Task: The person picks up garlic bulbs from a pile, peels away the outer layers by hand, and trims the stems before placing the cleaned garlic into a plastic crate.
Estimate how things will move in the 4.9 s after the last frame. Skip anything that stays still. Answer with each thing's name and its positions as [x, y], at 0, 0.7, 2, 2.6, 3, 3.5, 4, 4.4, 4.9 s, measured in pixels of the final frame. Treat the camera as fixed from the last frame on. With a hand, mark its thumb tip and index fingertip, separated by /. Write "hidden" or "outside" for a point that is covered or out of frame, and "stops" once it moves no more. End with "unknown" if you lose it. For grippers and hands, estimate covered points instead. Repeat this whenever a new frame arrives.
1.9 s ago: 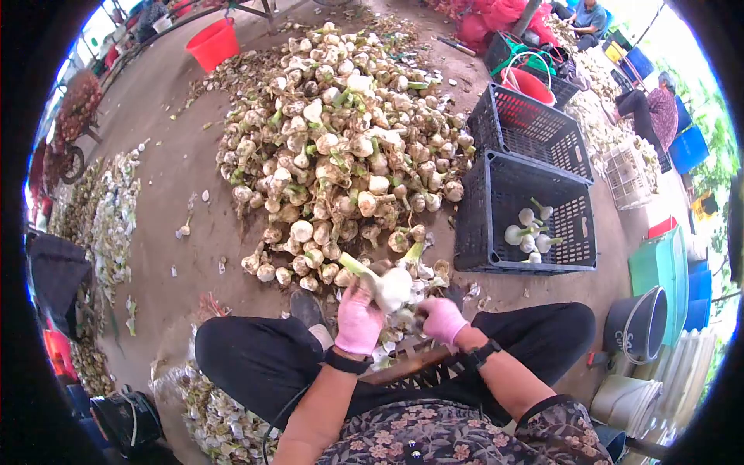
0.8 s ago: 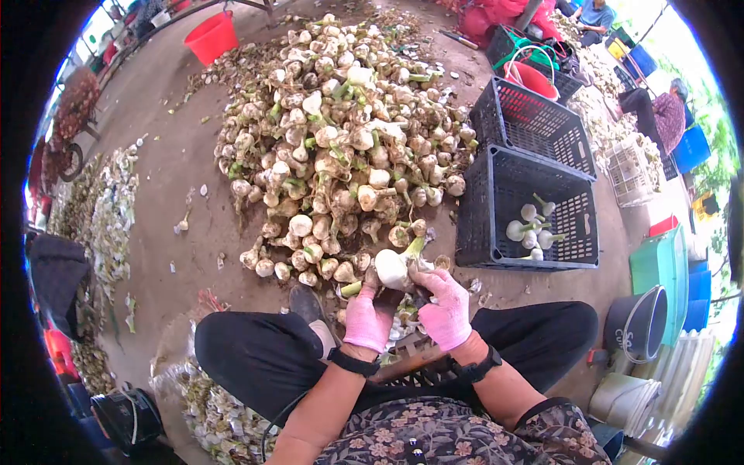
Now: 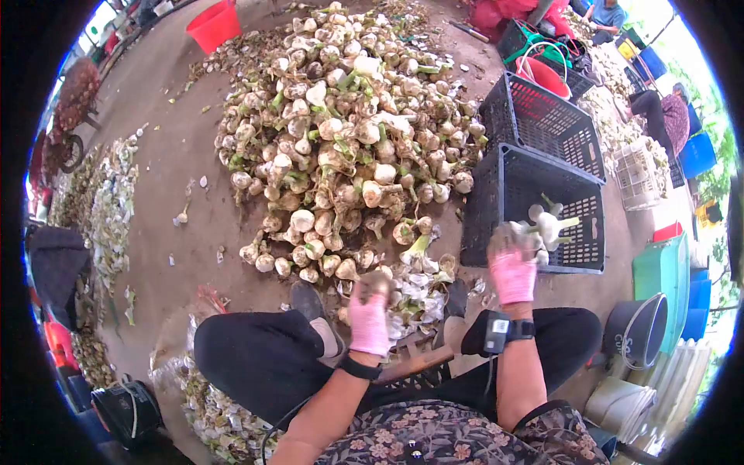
garlic bulb with green stem: [549, 227] [545, 203] stops
garlic bulb with green stem: hidden hidden [391, 286] [386, 284] [407, 299] [414, 302] [412, 309] [419, 317] [425, 291]
small trimming knife: hidden hidden [420, 280] [432, 276] [440, 274] hidden hidden hidden hidden
left hand: [382, 282]/[379, 274] [365, 283]/[359, 272] [389, 307]/[387, 270] [369, 277]/[377, 265] [397, 301]/[404, 283] [411, 307]/[411, 286] [422, 324]/[406, 287] [428, 332]/[414, 290] [430, 318]/[410, 276]
right hand: [524, 239]/[511, 226] [387, 265]/[381, 253] [405, 273]/[401, 261] [428, 294]/[413, 272] [442, 277]/[432, 257] [438, 308]/[428, 284] [444, 290]/[429, 271] [440, 287]/[431, 277] [422, 313]/[417, 286]

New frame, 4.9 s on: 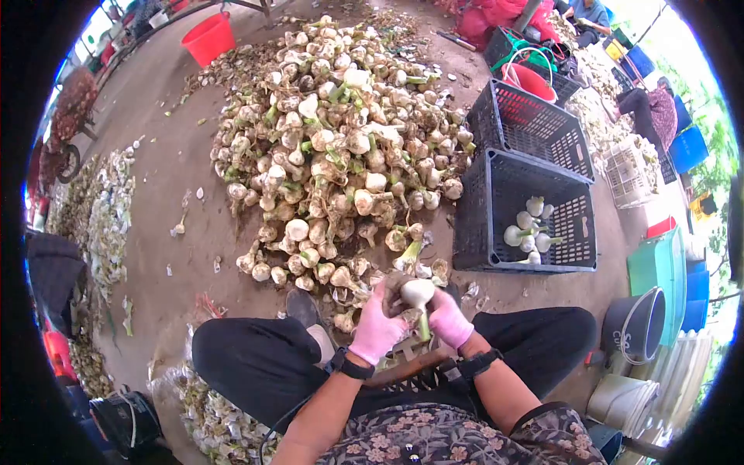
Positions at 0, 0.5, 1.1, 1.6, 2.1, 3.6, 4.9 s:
garlic bulb with green stem: [416, 292] [495, 198] stops
garlic bulb with green stem: [395, 241] [395, 241] [388, 281] [387, 289] [395, 285] [394, 291] [418, 320]
small trimming knife: hidden hidden [412, 263] [414, 281] [427, 279] hidden hidden
left hand: [422, 317]/[401, 277] [400, 303]/[388, 276] [387, 296]/[378, 263] [387, 304]/[376, 273] [407, 302]/[384, 270] [384, 298]/[388, 282] [410, 328]/[413, 299]
right hand: [415, 315]/[409, 289] [411, 251]/[415, 239] [397, 269]/[396, 256] [394, 282]/[394, 270] [425, 285]/[417, 266] [428, 295]/[417, 282] [428, 304]/[416, 295]

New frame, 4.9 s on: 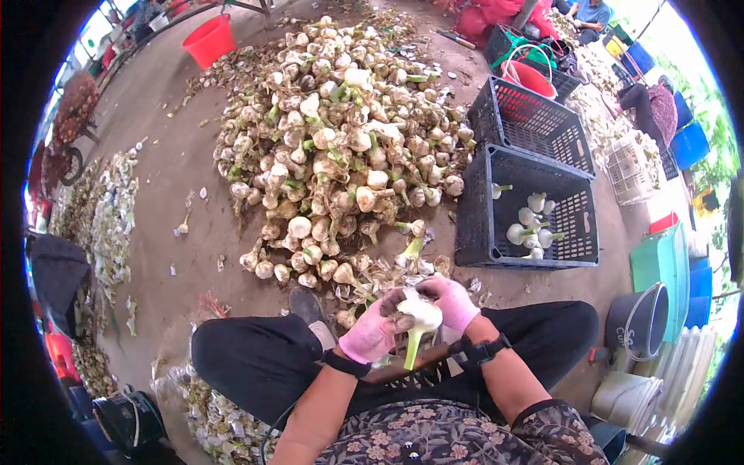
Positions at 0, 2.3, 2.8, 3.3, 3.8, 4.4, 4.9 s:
garlic bulb with green stem: [420, 314] hidden hidden hidden [513, 213] stops
garlic bulb with green stem: [406, 258] [398, 262] [403, 271] [408, 258] [396, 278] [407, 285] [400, 289]
left hand: [411, 320]/[414, 292] [388, 286]/[373, 262] [388, 297]/[370, 269] [386, 292]/[370, 269] [389, 291]/[378, 268] [398, 311]/[391, 273] [395, 297]/[397, 278]
right hand: [430, 299]/[418, 290] [403, 267]/[396, 260] [386, 263]/[389, 256] [395, 271]/[392, 260] [415, 283]/[411, 269] [437, 271]/[425, 254] [423, 290]/[412, 280]

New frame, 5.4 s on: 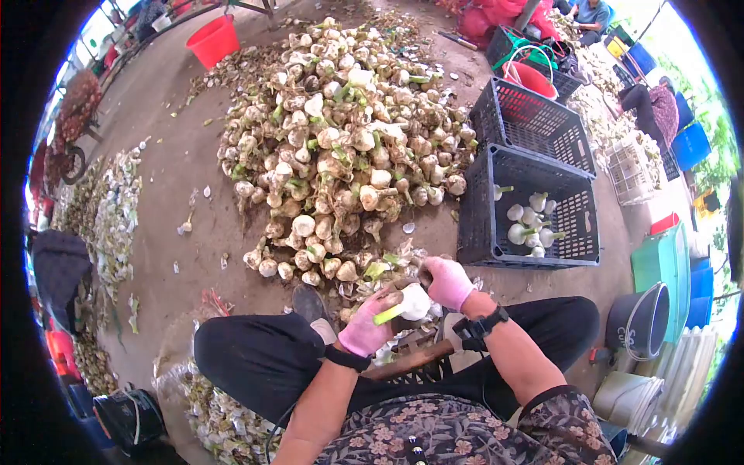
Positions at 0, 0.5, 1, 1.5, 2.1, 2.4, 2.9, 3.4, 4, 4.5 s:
garlic bulb with green stem: [414, 302] [412, 304] [404, 300] [559, 155] [538, 140] stops
garlic bulb with green stem: hidden hidden hidden hidden hidden [380, 270] [387, 285] [390, 279] [388, 274] [387, 268]
small trimming knife: [428, 290] [432, 290] hidden hidden hidden hidden [407, 270] [417, 263] [419, 267] hidden
left hand: [396, 301]/[410, 283] [421, 314]/[408, 276] [423, 308]/[401, 269] [410, 308]/[407, 286] [389, 284]/[379, 265] [385, 292]/[365, 263] [394, 300]/[380, 267] [390, 299]/[380, 260] [402, 291]/[380, 255] [366, 269]/[386, 260]
right hand: [431, 281]/[423, 272] [431, 294]/[416, 283] [420, 291]/[413, 265] [520, 180]/[510, 174] [378, 275]/[377, 262] [396, 272]/[384, 259] [389, 268]/[392, 258] [398, 265]/[393, 247] [405, 268]/[401, 250] [420, 275]/[409, 258]

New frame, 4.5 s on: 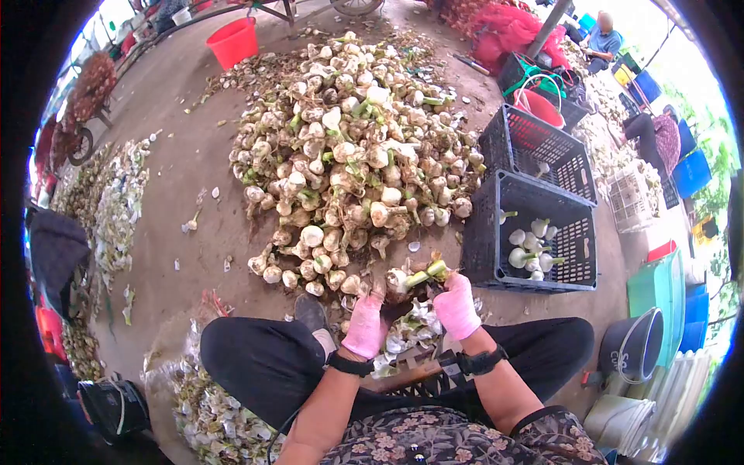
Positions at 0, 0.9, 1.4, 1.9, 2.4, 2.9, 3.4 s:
garlic bulb with green stem: [398, 282] [398, 285] [395, 287] [399, 284] [410, 305] [402, 299] [403, 304]
left hand: [379, 282]/[397, 275] [402, 298]/[389, 271] [388, 290]/[385, 275] [407, 298]/[391, 274] [404, 311]/[401, 292] [404, 301]/[403, 284] [401, 308]/[408, 291]
right hand: [429, 291]/[419, 274] [413, 280]/[414, 270] [407, 290]/[417, 285] [422, 298]/[418, 285] [438, 283]/[436, 270] [432, 302]/[427, 284] [436, 303]/[429, 286]

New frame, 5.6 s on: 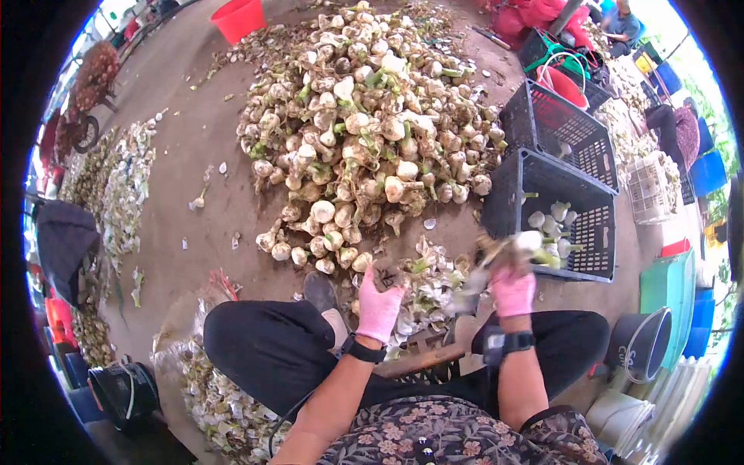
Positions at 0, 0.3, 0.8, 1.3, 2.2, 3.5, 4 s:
garlic bulb with green stem: [527, 243] [578, 231] stops
garlic bulb with green stem: [363, 263] [363, 263] [346, 254] [409, 250] [422, 284] [407, 284] [407, 289]
small trimming knife: hidden hidden hidden [436, 250] [459, 277] [435, 292] [425, 287]
left hand: [400, 288]/[388, 265] [375, 268]/[364, 250] [366, 269]/[363, 260] [420, 265]/[406, 239] [395, 269]/[425, 269] [395, 268]/[391, 245] [407, 278]/[401, 257]
right hand: [520, 257]/[513, 247] [440, 283]/[437, 273] [423, 294]/[423, 273] [423, 248]/[420, 242] [442, 277]/[436, 271] [430, 288]/[430, 272] [431, 288]/[431, 279]

